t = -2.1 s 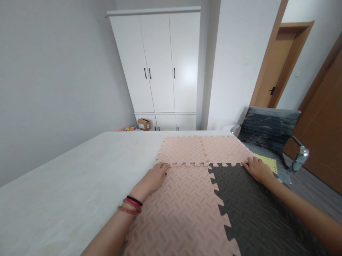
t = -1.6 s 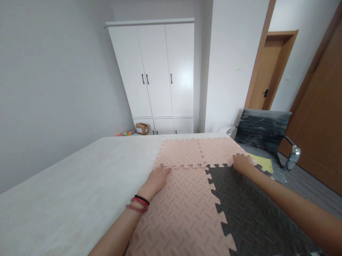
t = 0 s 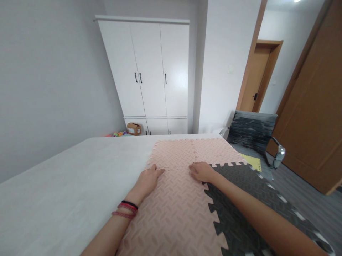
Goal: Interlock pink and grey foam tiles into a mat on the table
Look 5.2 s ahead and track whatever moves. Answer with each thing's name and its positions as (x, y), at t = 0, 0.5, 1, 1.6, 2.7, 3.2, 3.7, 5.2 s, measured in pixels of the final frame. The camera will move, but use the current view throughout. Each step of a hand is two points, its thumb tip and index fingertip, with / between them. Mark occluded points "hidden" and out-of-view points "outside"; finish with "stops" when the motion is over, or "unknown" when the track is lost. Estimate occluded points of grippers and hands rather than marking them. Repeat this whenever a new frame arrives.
grey foam tile: (247, 195) (247, 195) (247, 195) (235, 190) (230, 190) (230, 190) (230, 190) (245, 197)
pink foam tile: (174, 206) (174, 206) (174, 206) (173, 198) (183, 157) (183, 157) (183, 157) (179, 218)
left hand: (156, 175)/(165, 170) (154, 175)/(163, 171) (152, 170)/(151, 163) (152, 167)/(152, 162) (192, 143)/(190, 141) (193, 143)/(191, 140) (198, 150)/(196, 146) outside/(229, 244)
right hand: (191, 171)/(191, 166) (197, 160)/(196, 156) (228, 152)/(229, 147) (232, 155)/(233, 151) (232, 154)/(231, 150) (231, 154)/(231, 150) (231, 153)/(232, 150) outside/(248, 246)

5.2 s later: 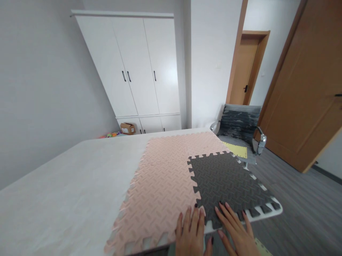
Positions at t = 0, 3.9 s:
grey foam tile: (224, 180) (201, 165)
pink foam tile: (202, 143) (179, 128)
left hand: (202, 235)/(204, 213) (136, 234)/(139, 217)
right hand: (220, 232)/(216, 212) (198, 206)/(200, 193)

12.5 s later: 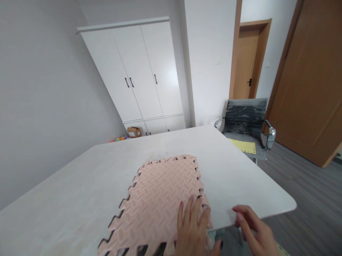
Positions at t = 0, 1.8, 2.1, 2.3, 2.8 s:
grey foam tile: (158, 213) (125, 165) (105, 178) stops
pink foam tile: (160, 199) (73, 192) (114, 187) (143, 183) (222, 173)
left hand: (216, 240)/(209, 209) (100, 203)/(102, 194) unknown

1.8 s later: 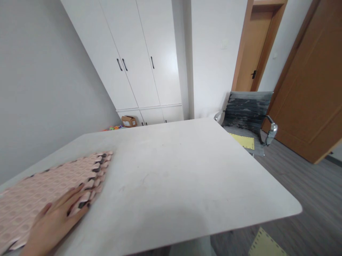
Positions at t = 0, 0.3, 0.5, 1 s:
grey foam tile: (97, 169) (55, 194) stops
pink foam tile: (45, 191) (95, 186) (130, 183) (225, 176)

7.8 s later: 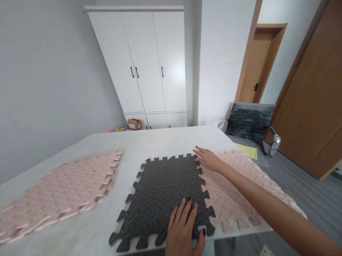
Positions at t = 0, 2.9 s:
grey foam tile: (166, 192) (172, 186)
pink foam tile: (69, 188) (211, 136)
left hand: (195, 228)/(197, 205) (196, 149)/(195, 147)

